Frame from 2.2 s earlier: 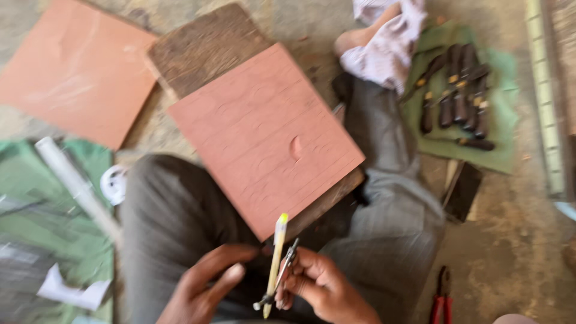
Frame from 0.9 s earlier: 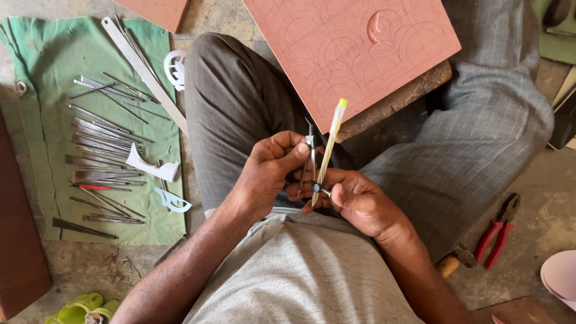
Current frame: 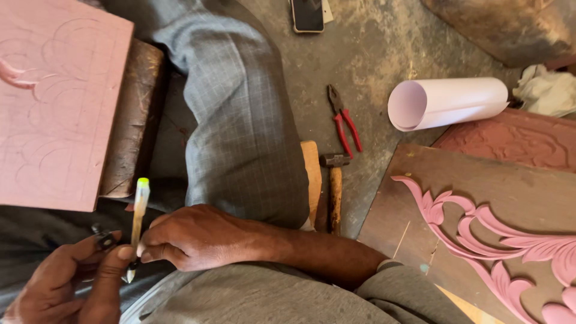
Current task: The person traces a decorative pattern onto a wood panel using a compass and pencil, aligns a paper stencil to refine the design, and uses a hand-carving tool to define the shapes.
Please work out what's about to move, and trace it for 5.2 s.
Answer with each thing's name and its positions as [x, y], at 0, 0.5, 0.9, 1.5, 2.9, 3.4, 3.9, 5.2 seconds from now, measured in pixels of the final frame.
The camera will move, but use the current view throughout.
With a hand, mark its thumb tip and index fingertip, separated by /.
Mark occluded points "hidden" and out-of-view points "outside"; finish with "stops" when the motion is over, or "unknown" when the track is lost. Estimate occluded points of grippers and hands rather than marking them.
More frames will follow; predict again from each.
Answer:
pen with neon yellow end: [138, 225] [145, 214] [141, 222] [127, 187] [143, 162] [136, 46] [150, 24] outside
metal drawing compass: [110, 248] [117, 236] [120, 248] outside hidden hidden hidden hidden
left hand: [125, 245]/[111, 241] [131, 234]/[120, 231] [124, 253]/[112, 240] outside outside outside outside [33, 16]/outside
right hand: [147, 265]/[146, 259] [156, 262]/[163, 253] [142, 261]/[146, 251] [142, 185]/[144, 193] [78, 159]/[77, 159] [92, 54]/[91, 37] [101, 26]/[107, 13] outside

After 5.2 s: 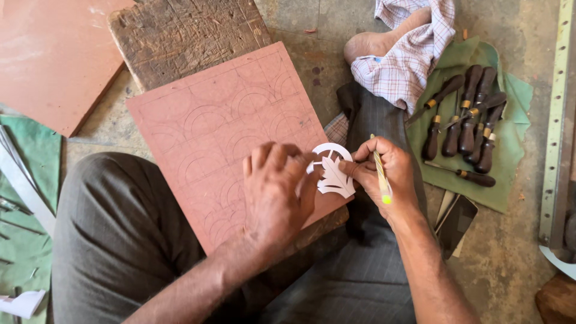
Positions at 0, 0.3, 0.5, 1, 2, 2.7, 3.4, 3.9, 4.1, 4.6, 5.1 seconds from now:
pen with neon yellow end: [380, 171] [373, 169] [380, 163] [377, 157] [372, 146] [373, 144] [371, 143] [367, 143] [365, 144] hidden hidden
white floral paper stencil: [332, 170] [331, 170] [334, 172] [328, 163] [326, 159] [326, 157] [326, 156] [322, 157] [319, 158] hidden hidden
left hand: [319, 172]/[313, 153] [329, 182]/[317, 153] [316, 178]/[316, 150] [327, 174]/[312, 143] [324, 170]/[311, 139] [325, 168]/[310, 137] [332, 178]/[312, 139] [329, 179]/[305, 136] [326, 179]/[301, 138] [287, 195]/[259, 158] [30, 279]/outside
right hand: [342, 164]/[356, 159] [336, 159]/[352, 161] [343, 155]/[355, 154] [340, 149]/[350, 148] [334, 141]/[348, 137] [335, 139]/[350, 135] [333, 136]/[348, 134] [330, 139]/[343, 134] [327, 138]/[339, 134] [297, 142]/[304, 137] [159, 131]/[158, 123]

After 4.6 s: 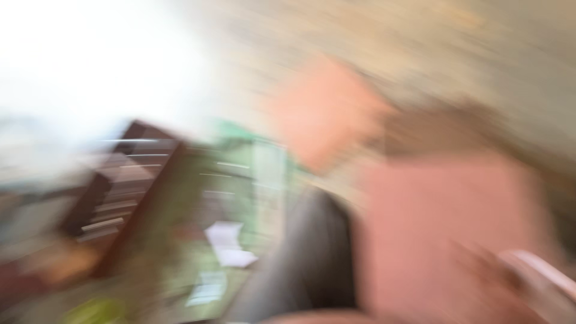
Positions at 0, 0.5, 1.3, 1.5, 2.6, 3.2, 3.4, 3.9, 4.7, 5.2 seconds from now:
left hand: [392, 221]/[378, 180] [210, 207]/[175, 172] [437, 238]/[435, 194] [442, 238]/[438, 197] [443, 233]/[428, 205] [445, 235]/[428, 206] [443, 235]/[430, 205] [442, 235]/[428, 207] [445, 237]/[429, 210] [449, 237]/[431, 207]
right hand: [411, 179]/[420, 176] [312, 134]/[312, 128] [464, 211]/[456, 203] [467, 212]/[458, 205] [464, 208]/[458, 200] [466, 213]/[457, 203] [464, 214]/[457, 204] [461, 214]/[457, 204] [463, 217]/[454, 208] [459, 217]/[451, 208]

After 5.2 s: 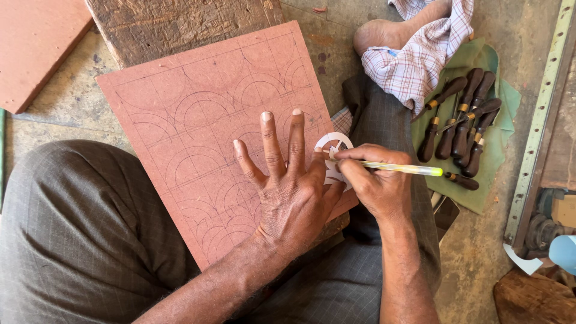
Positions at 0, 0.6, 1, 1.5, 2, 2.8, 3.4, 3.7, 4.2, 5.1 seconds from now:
pen with neon yellow end: [387, 166] [388, 164] [384, 164] [385, 166] [384, 166] [389, 167] [386, 170] [388, 169] [397, 169] [397, 172]
left hand: [343, 182]/[321, 155] [342, 182]/[321, 155] [344, 183]/[321, 156] [344, 181]/[321, 156] [347, 182]/[321, 155] [341, 182]/[320, 159] [345, 184]/[321, 158] [345, 182]/[320, 157] [340, 182]/[320, 157] [299, 162]/[300, 172]
right hand: [348, 158]/[339, 151] [348, 158]/[339, 149] [346, 158]/[337, 151] [345, 159]/[337, 152] [347, 161]/[337, 154] [348, 162]/[338, 157] [347, 166]/[336, 160] [347, 165]/[337, 160] [349, 166]/[340, 160] [358, 171]/[348, 168]

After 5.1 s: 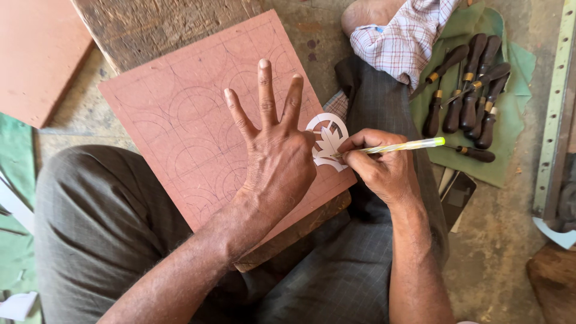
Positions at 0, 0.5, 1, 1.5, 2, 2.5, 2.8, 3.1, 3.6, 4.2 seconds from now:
pen with neon yellow end: [389, 148] [394, 149] [396, 226] [393, 180] [379, 173] [376, 172] [376, 172] [376, 172] [376, 173] [385, 171]
white floral paper stencil: [328, 142] [331, 141] [313, 224] [146, 272] [141, 277] stops
left hand: [293, 146]/[295, 155] [287, 160]/[311, 137] [292, 270]/[268, 199] [131, 272]/[126, 269] [123, 270]/[118, 269] [119, 271]/[114, 269] [118, 270]/[112, 268] [118, 270]/[112, 269] [115, 272]/[110, 270] [123, 267]/[117, 266]
right hand: [350, 151]/[342, 149] [366, 126]/[361, 120] [341, 222]/[359, 210] [365, 161]/[353, 150] [349, 161]/[340, 150] [347, 161]/[337, 150] [347, 162]/[336, 151] [346, 162]/[335, 153] [346, 163]/[335, 155] [352, 159]/[345, 151]

